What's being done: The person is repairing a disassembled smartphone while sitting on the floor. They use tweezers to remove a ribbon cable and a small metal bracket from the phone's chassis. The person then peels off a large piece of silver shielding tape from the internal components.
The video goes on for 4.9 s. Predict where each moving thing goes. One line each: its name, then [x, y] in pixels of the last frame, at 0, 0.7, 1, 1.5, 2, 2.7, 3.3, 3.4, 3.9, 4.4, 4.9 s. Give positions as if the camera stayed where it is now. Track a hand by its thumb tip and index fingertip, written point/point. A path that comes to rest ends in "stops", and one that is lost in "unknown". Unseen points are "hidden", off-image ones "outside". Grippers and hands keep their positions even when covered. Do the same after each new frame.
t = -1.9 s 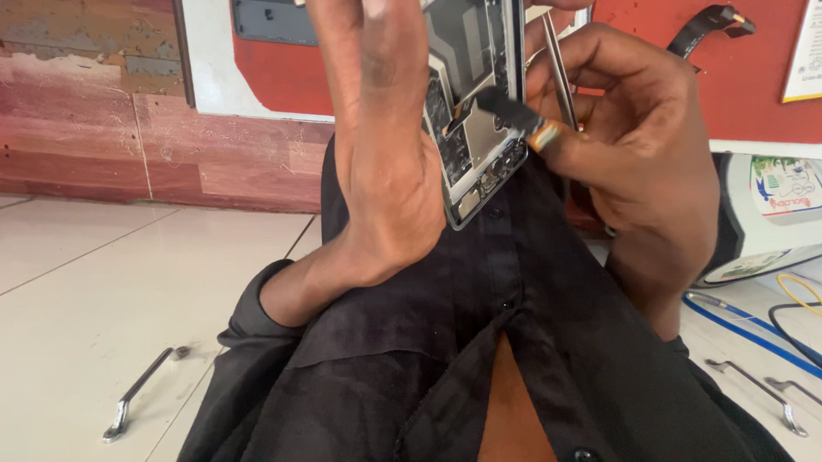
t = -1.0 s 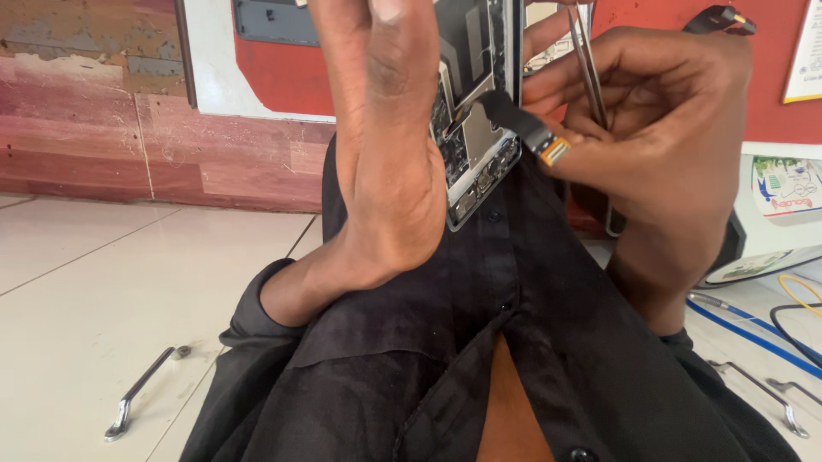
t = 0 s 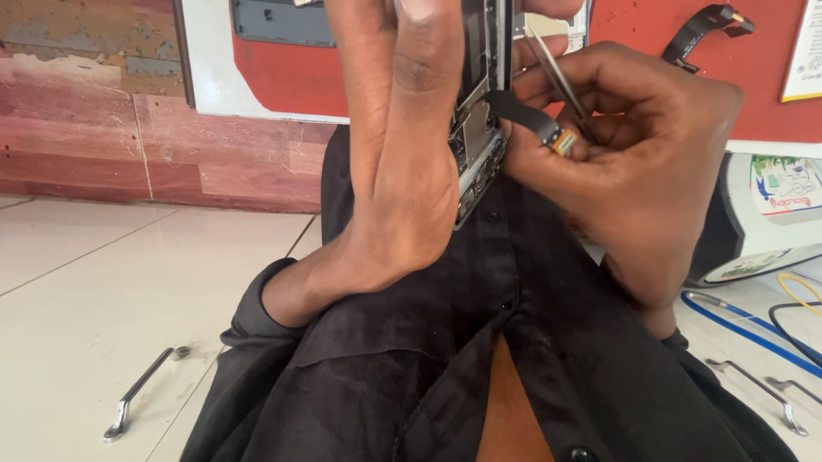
open smartphone chassis: [483, 77] [461, 72] [455, 67] [477, 67] [487, 85] [438, 84] [434, 99] [437, 103] [450, 99] [448, 101] [444, 104]
metal tweezers: [561, 85] [557, 86] [561, 95] [633, 40] [643, 10] [664, 25] [640, 53] stops
left hand: [400, 101]/[368, 28] [396, 93]/[344, 19] [406, 75]/outside [380, 38]/outside [435, 72]/outside [378, 9]/outside [429, 51]/outside [436, 51]/outside [484, 47]/outside [487, 74]/outside [479, 86]/[457, 22]
right hand: [503, 119]/[528, 79] [520, 117]/[525, 82] [529, 126]/[534, 81] [517, 97]/[602, 50] [569, 11]/outside outside [571, 32]/outside [568, 46]/[542, 8] [573, 51]/[556, 37] [576, 65]/[564, 55] [580, 79]/[570, 65]

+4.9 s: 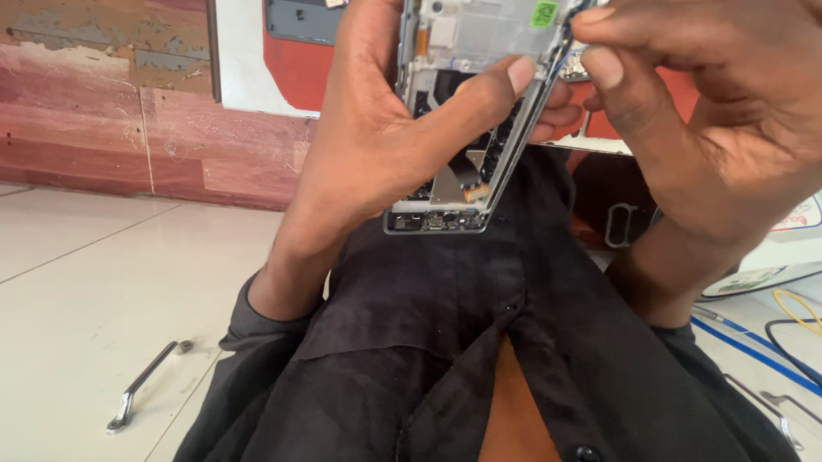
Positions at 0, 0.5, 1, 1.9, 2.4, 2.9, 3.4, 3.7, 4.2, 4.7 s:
left hand: [509, 70]/[490, 7] [527, 69]/[508, 23] [531, 80]/[526, 46] [525, 78]/[506, 29] [537, 105]/[517, 49] [536, 76]/[530, 32] [534, 74]/[531, 30] [534, 77]/[523, 68] [518, 87]/[511, 56] [522, 77]/[502, 46]
right hand: [604, 69]/[596, 54] [596, 74]/[596, 56] [595, 89]/[601, 71] [598, 92]/[605, 75] [590, 106]/[604, 91] [579, 109]/[593, 89] [569, 119]/[586, 92] [562, 124]/[575, 96] [551, 138]/[566, 102] [539, 143]/[551, 104]

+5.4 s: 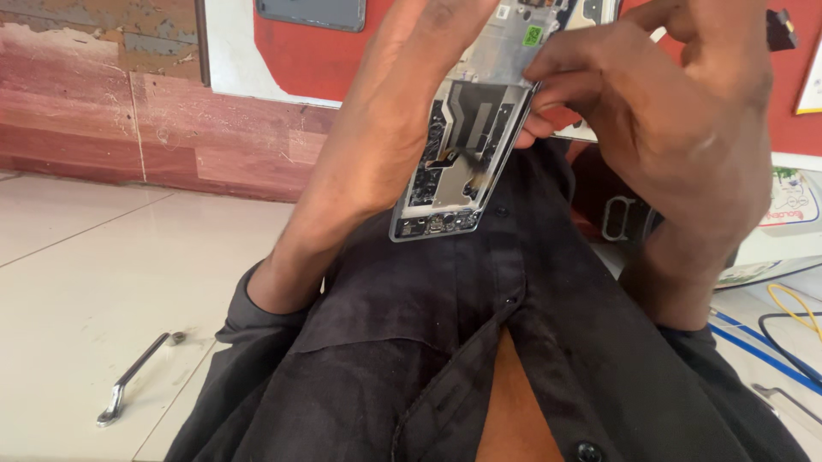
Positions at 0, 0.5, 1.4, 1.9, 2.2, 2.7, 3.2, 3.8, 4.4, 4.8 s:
open smartphone chassis: [478, 103] [479, 101] [442, 85] [197, 43] [333, 56] [451, 90] [494, 104] [497, 98] [512, 126] [520, 125]
phone motherboard with cameras and shielding sheet: hidden hidden hidden hidden hidden hidden hidden outside [579, 107] [660, 52]
left hand: [491, 54]/outside outside [503, 53]/outside outside outside [516, 52]/outside [564, 58]/outside [572, 57]/outside [492, 16]/outside outside
right hand: [553, 81]/[560, 52] [562, 101]/[570, 91] [597, 91]/[624, 56] outside unknown

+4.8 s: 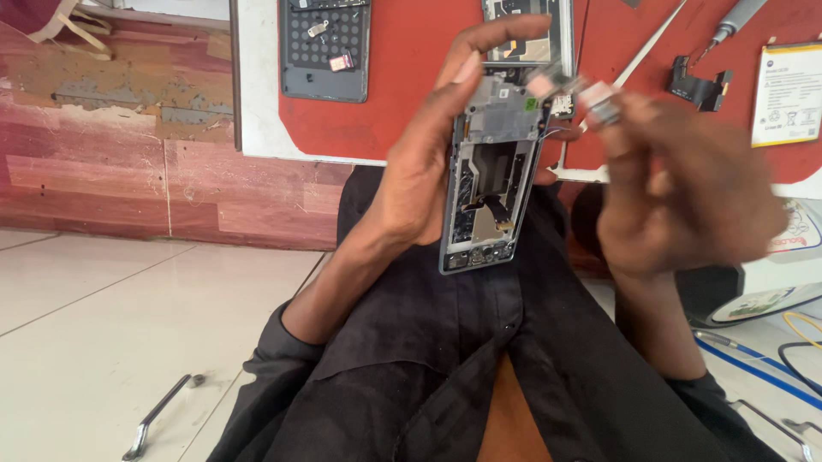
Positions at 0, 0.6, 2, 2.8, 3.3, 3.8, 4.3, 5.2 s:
open smartphone chassis: [493, 164] [487, 150] [487, 159] [488, 162] [490, 157] [491, 153] [484, 152] [479, 150]
phone motherboard with cameras and shielding sheet: [601, 103] [654, 117] [520, 146] [514, 144] [511, 140] [503, 134] [489, 125] [490, 122]
left hand: [462, 68]/[531, 33] [518, 97]/[527, 42] [407, 34]/[532, 56] [416, 43]/[527, 67] [425, 46]/[521, 72] [428, 56]/[526, 67] [497, 94]/[527, 36] [476, 79]/[509, 39]
right hand: [604, 134]/[634, 107] [632, 127]/[656, 122] [520, 137]/[523, 135] [507, 137]/[506, 130] [496, 142]/[497, 124] [495, 140]/[494, 120] [501, 156]/[493, 115] [539, 132]/[554, 102]

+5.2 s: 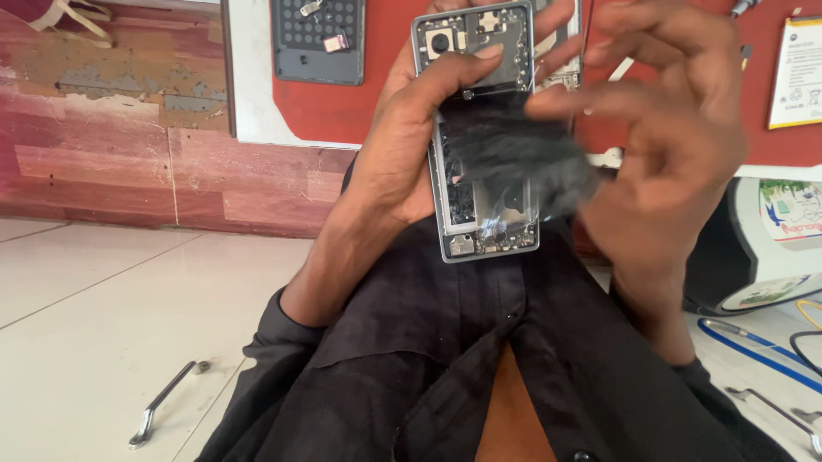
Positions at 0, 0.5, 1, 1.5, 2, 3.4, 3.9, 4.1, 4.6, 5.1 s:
open smartphone chassis: [480, 133] [491, 143] [498, 148] [485, 138] [488, 139] [470, 159] stops
metal tweezers: [622, 69] [623, 74] [625, 77] [626, 80] hidden [604, 114] [568, 116] [564, 119] [561, 123] [559, 124]
phone motherboard with cameras and shielding sheet: [491, 103] [499, 69] [511, 70] [491, 57] [489, 66] [485, 79] [491, 84] [494, 85] [498, 91] [493, 84]
left hand: [476, 57]/[513, 13] [463, 42]/[517, 25] [435, 36]/[516, 14] [503, 79]/[507, 25] [489, 55]/[512, 16] [447, 40]/outside [458, 51]/[479, 7] [462, 54]/[484, 14] [473, 59]/[503, 19] [490, 89]/[501, 43]
right hand: [543, 113]/[560, 79] [577, 58]/[583, 32] [558, 98]/[569, 64] outside/[714, 26] [683, 35]/[714, 51] [605, 124]/[627, 103] [586, 126]/[579, 103] [583, 128]/[578, 99] [579, 128]/[579, 102] [575, 106]/[580, 104]

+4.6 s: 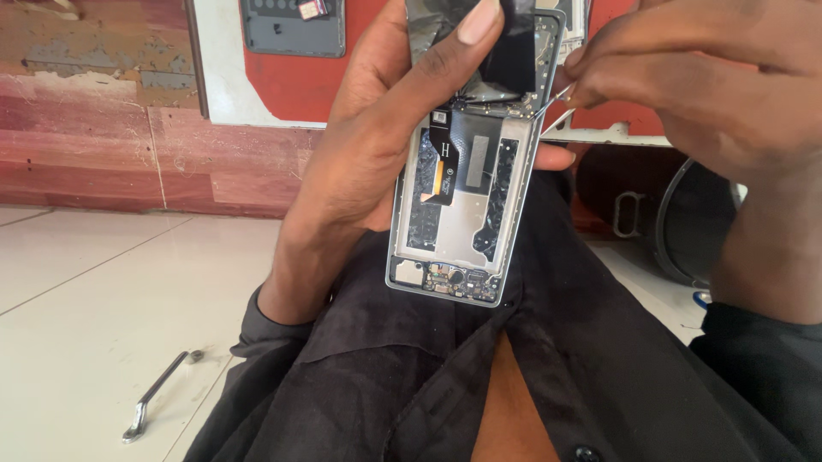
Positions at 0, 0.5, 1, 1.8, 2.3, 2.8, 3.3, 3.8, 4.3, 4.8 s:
open smartphone chassis: [473, 148] [470, 151] [474, 147] [474, 139] [475, 138] [477, 130] [484, 124] [486, 121] [500, 136] [526, 129]
metal tweezers: [565, 103] [562, 105] [565, 108] [561, 109] [561, 113] [596, 81] [636, 44] [682, 2] stops
phone motherboard with cameras and shielding sheet: [493, 69] [488, 61] [488, 58] [492, 64] [498, 64] [486, 54] [493, 55] [499, 46] [516, 122] [541, 110]
left hand: [464, 33]/outside [485, 67]/[496, 13] [509, 109]/[498, 16] [493, 60]/[498, 11] [473, 24]/outside [498, 99]/outside [510, 95]/outside [460, 23]/outside [522, 78]/outside [518, 102]/outside
right hand: [584, 107]/[584, 78] [580, 83]/[586, 81] [585, 76]/[586, 86] [578, 77]/[581, 90] [575, 78]/[579, 90] [685, 2]/[666, 11] outside [695, 7]/[708, 6] [576, 65]/[557, 8] [605, 64]/[598, 11]

